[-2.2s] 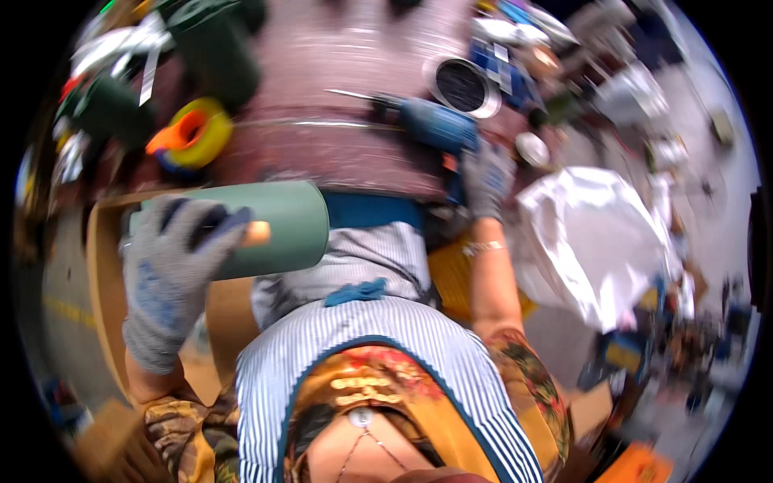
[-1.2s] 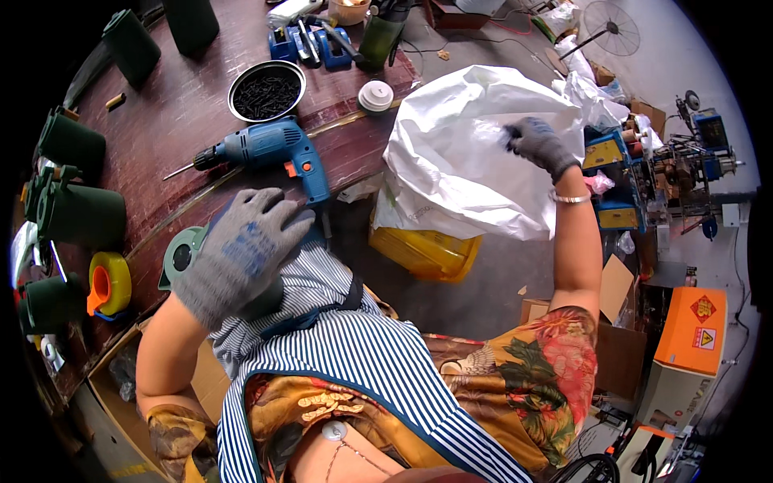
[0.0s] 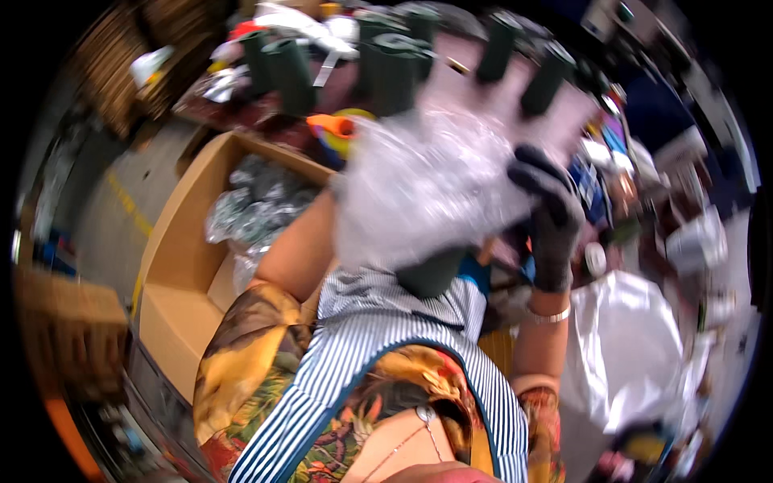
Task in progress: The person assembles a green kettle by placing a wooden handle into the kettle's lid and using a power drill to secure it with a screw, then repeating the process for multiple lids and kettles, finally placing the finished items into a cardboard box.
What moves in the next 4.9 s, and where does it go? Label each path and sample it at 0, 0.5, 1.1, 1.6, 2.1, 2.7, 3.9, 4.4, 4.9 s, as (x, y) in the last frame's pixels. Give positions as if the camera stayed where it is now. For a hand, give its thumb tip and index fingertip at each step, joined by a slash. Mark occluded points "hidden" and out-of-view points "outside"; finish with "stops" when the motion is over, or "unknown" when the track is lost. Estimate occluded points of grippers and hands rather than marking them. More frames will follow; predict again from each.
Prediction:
clear plastic bag: (429, 187) (520, 240) (476, 249) (464, 230) (452, 260) (450, 257) (397, 149) (359, 225) (423, 160)
left hand: (422, 146)/(440, 120) (455, 191)/(483, 178) (398, 169)/(412, 147) (409, 150)/(412, 174) (423, 218)/(461, 189) (408, 242)/(419, 206) (428, 176)/(422, 163) (385, 197)/(395, 190) (381, 164)/(416, 164)
right hand: (544, 205)/(537, 175) (569, 210)/(558, 184) (541, 216)/(549, 204) (544, 189)/(536, 187) (514, 235)/(532, 199) (520, 276)/(526, 250) (547, 221)/(549, 198) (518, 242)/(506, 183) (489, 223)/(487, 205)

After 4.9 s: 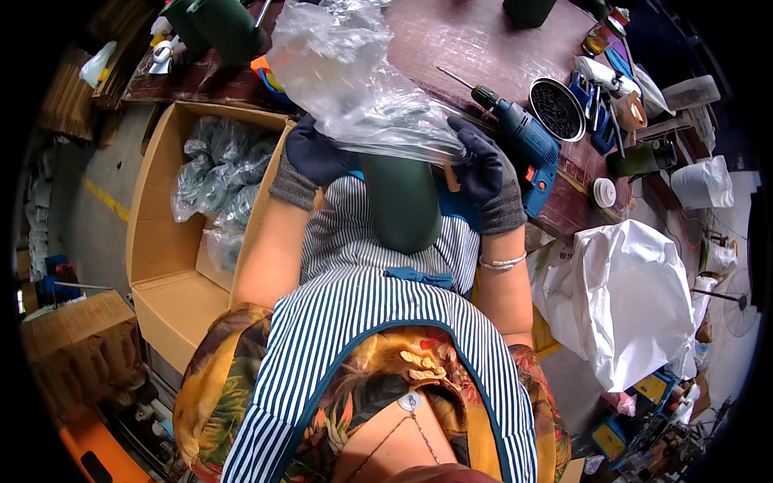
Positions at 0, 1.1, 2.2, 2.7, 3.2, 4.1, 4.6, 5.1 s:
green kettle with wooden handle: (401, 181) (390, 203) (187, 185) (202, 243) stops
green kettle with wooden handle: hidden hidden outside outside outside (387, 48) (373, 227) (404, 208)
clear plastic bag: (360, 91) (389, 200) (188, 185) (201, 245) stops
left hand: (314, 108)/(355, 97) (395, 157)/(411, 135) (195, 214)/(189, 193) (417, 123)/(412, 95) (413, 118)/(413, 101) outside (396, 195)/(407, 162) (403, 170)/(416, 146)
right hand: (457, 148)/(452, 127) (478, 278)/(472, 259) (421, 218)/(417, 193) outside outside (371, 124)/(360, 99) (409, 200)/(406, 164) (420, 165)/(428, 138)

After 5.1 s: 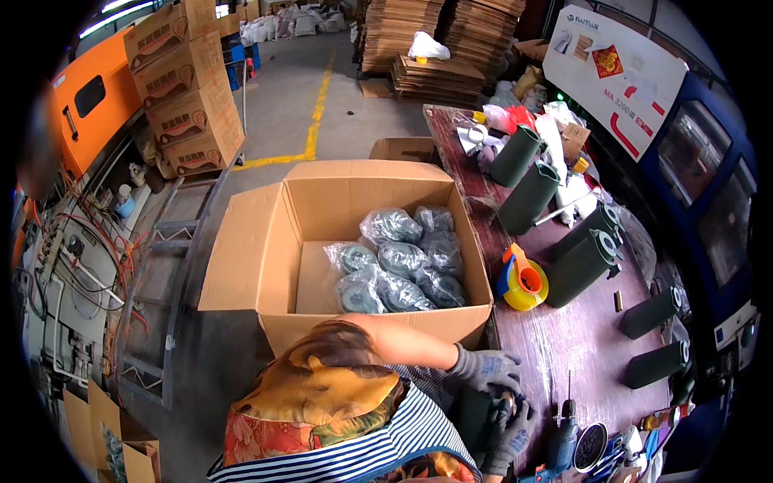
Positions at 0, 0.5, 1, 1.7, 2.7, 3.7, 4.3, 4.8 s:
blue power drill: (562, 444) (555, 445) (527, 460) (527, 461) (527, 469) (529, 460) (528, 461) (518, 481)
small black screw: hidden hidden hidden hidden hidden (538, 374) (542, 373) (517, 399)
left hand: (497, 398)/(519, 395) (506, 368)/(522, 368) (555, 387)/(577, 376) (589, 434)/(593, 426) (557, 355)/(559, 346) (543, 366)/(544, 365) (550, 370)/(549, 368) (501, 375)/(517, 374)
right hand: (508, 406)/(526, 397) (505, 474)/outside (496, 480)/outside (499, 478)/outside outside outside outside outside

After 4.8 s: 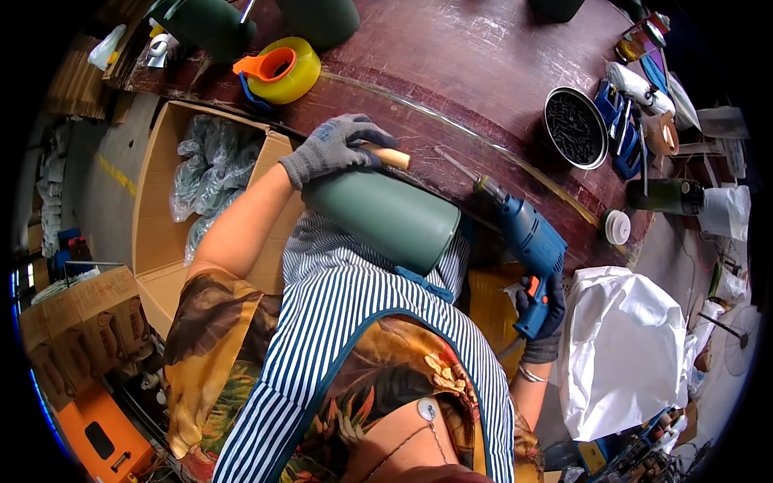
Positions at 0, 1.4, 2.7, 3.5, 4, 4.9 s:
green kettle with wooden handle: (380, 215) (378, 205) (376, 224) (382, 88) (385, 98) (385, 98)
blue power drill: (531, 238) (511, 216) (528, 180) (530, 174) stops
clear plastic bag: hidden hidden hidden hidden (617, 380) (400, 216)
left hand: (371, 163)/(390, 140) (371, 164)/(393, 142) (349, 198)/(361, 167) (453, 216)/(509, 216) (549, 349)/(587, 281) (314, 237)/(337, 128)
right hand: (561, 279)/(539, 270) (555, 252)/(525, 253) (546, 224)/(533, 208) (635, 331)/(634, 328) (641, 410)/(667, 402) (489, 243)/(497, 215)

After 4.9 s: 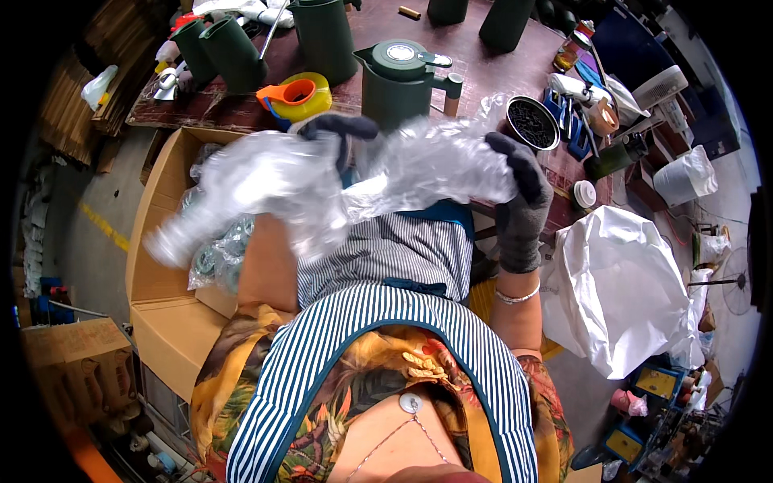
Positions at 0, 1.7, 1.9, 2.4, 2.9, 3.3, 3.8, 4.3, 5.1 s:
green kettle with wooden handle: (396, 87) (396, 87) (396, 87) (329, 119) (332, 100) (164, 235) (189, 249) hidden hidden
clear plastic bag: (435, 163) (415, 100) (412, 104) (299, 115) (308, 102) (158, 238) (174, 247) hidden hidden
clear plastic bag: (254, 191) (355, 145) (325, 116) (344, 201) (302, 132) (133, 306) (194, 284) (292, 199) hidden
left hand: (371, 182)/(380, 113) (352, 129)/(348, 122) (312, 73)/(305, 45) (372, 149)/(383, 124) (379, 137)/(380, 118) (109, 269)/(98, 251) (207, 237)/(204, 232) (285, 144)/(288, 124) (500, 30)/(495, 4)
right hand: (497, 175)/(499, 150) (452, 146)/(459, 135) (450, 156)/(452, 155) (426, 164)/(422, 154) (398, 152)/(393, 142) (337, 161)/(328, 156) (369, 193)/(363, 189) (325, 218)/(321, 141) (632, 255)/(652, 247)

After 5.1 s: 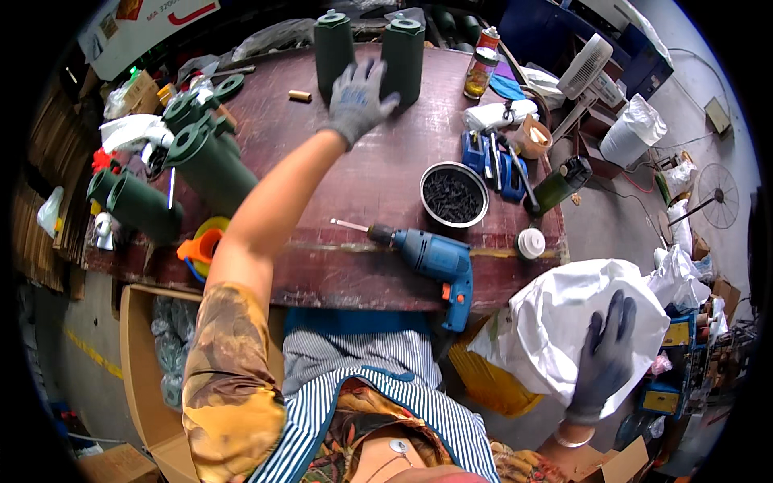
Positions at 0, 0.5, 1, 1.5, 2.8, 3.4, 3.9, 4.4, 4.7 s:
green kettle with wooden handle: (402, 63) (412, 66) (302, 198) (289, 260) (355, 337) stops
blue power drill: (432, 256) (443, 259) (433, 254) (470, 285) (460, 290) (447, 292) (448, 287) (452, 263) (448, 269)
small black screw: hidden hidden hidden hidden (378, 196) (338, 253) hidden hidden hidden
left hand: (395, 97)/(382, 65) (392, 53)/(400, 41) (251, 172)/(262, 151) (225, 233)/(208, 186) (372, 195)/(377, 180) (329, 257)/(341, 247) (348, 251)/(360, 241) (356, 246)/(360, 220) (345, 290)/(341, 271)
right hand: (595, 315)/(617, 297) (468, 320)/(481, 292) (453, 300)/(478, 264) (470, 333)/(508, 302) (465, 343)/(494, 302) (464, 340)/(488, 301) (432, 297)/(439, 268) (408, 242)/(397, 250) (399, 251)/(391, 255)

